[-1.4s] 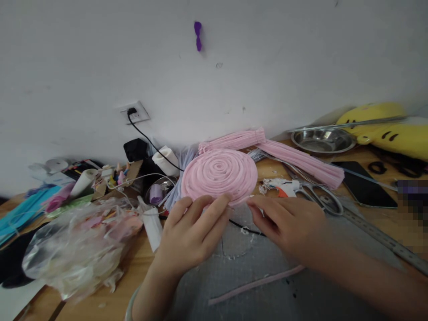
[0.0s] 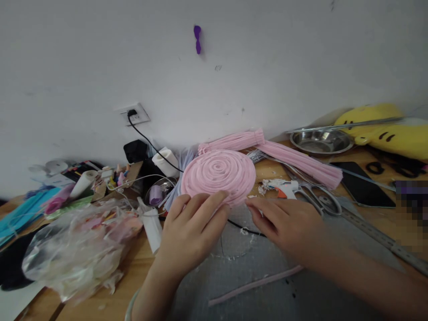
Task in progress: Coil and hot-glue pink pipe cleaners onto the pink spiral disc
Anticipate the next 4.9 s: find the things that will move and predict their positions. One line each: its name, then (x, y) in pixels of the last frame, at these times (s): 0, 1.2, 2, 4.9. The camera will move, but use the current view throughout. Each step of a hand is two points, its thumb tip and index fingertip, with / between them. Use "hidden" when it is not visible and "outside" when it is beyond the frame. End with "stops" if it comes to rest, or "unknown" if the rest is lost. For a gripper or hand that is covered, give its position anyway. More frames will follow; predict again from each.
pink spiral disc: (219, 175) (214, 175) (214, 174) (208, 188)
left hand: (222, 211)/(226, 210) (223, 205)/(223, 206) (222, 204)/(223, 205) (240, 288)/(256, 274)
right hand: (255, 207)/(249, 204) (250, 216)/(240, 208) (249, 213)/(240, 202) (280, 155)/(281, 151)

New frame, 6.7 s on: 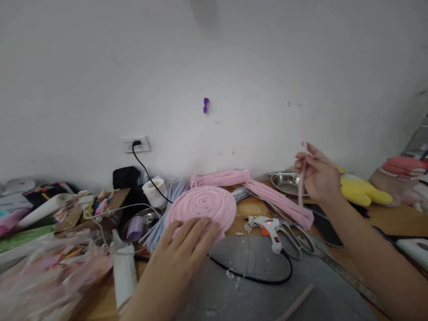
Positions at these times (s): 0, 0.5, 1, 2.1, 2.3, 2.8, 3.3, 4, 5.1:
pink spiral disc: (203, 212) (188, 223) (197, 231) (196, 228) stops
pink pipe cleaner: (304, 160) (288, 228) (280, 273) (252, 244) (260, 229) (247, 259) (274, 268) (258, 242) (254, 261)
left hand: (200, 240)/(217, 227) (161, 261)/(194, 232) (198, 279)/(221, 248) (205, 269)/(209, 259) (203, 266)/(205, 266) (210, 290)/(207, 303) (213, 297)/outside (201, 270)/(198, 277) (202, 266)/(200, 278)
right hand: (303, 156)/(303, 146) (277, 214)/(264, 224) (283, 271)/(257, 261) (236, 257)/(228, 262) (236, 251)/(227, 257) (240, 273)/(232, 280) (237, 303)/(229, 305) (231, 264)/(227, 263) (219, 268)/(223, 294)

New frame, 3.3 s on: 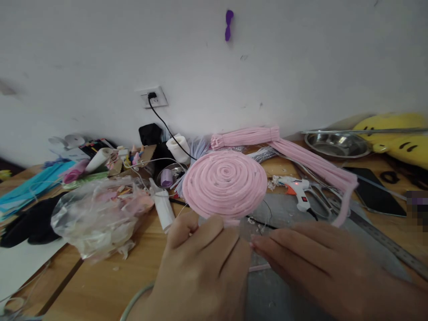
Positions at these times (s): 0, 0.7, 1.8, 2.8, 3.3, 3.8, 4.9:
pink pipe cleaner: (321, 230) (293, 200) (283, 216) (303, 235) (322, 225) (299, 254) (328, 259)
left hand: (245, 244)/(233, 272) (229, 218)/(226, 223) (230, 215)/(228, 224) (288, 291)/(254, 273) (250, 272)/(242, 295) (265, 315)/outside (255, 235)/(263, 239)
right hand: (271, 253)/(259, 251) (261, 218)/(256, 216) (247, 219)/(250, 239) (267, 240)/(273, 262) (267, 257)/(265, 264) (260, 253)/(240, 243) (277, 244)/(278, 260)

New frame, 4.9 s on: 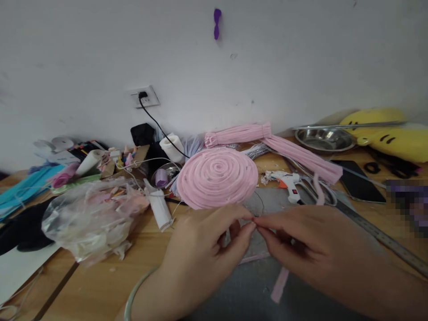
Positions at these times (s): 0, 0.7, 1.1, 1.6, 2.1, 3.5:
pink pipe cleaner: (304, 236) (307, 237) (324, 240) (304, 244) (313, 240) (295, 246)
left hand: (245, 224)/(252, 226) (258, 229)/(253, 225) (275, 255)/(258, 256) (264, 270)/(264, 275) (274, 261)/(260, 267) (219, 206)/(223, 211)
right hand: (265, 230)/(266, 246) (272, 236)/(264, 245) (287, 254)/(294, 269) (282, 256)/(276, 266) (278, 262)/(274, 270) (285, 189)/(296, 196)

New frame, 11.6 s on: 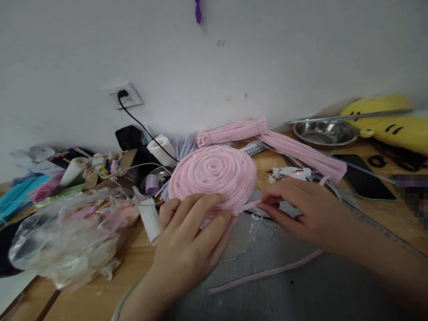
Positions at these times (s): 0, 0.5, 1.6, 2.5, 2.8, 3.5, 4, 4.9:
pink spiral disc: (213, 178) (212, 179) (213, 179) (212, 180) (212, 180) (211, 180) (209, 195) (214, 193)
pink pipe cleaner: (288, 194) (284, 192) (283, 195) (274, 175) (266, 169) (252, 152) (255, 160) (253, 161)
left hand: (229, 215)/(226, 221) (223, 212)/(227, 219) (223, 221)/(233, 221) (225, 217)/(232, 225) (226, 218)/(232, 225) (223, 220)/(231, 224) (192, 235)/(201, 249) (209, 235)/(214, 253)
right hand: (262, 203)/(263, 204) (263, 203)/(267, 204) (261, 204)/(268, 209) (269, 181)/(265, 180) (265, 177)/(252, 172) (247, 158)/(237, 156) (256, 174)/(246, 172) (253, 167)/(251, 166)

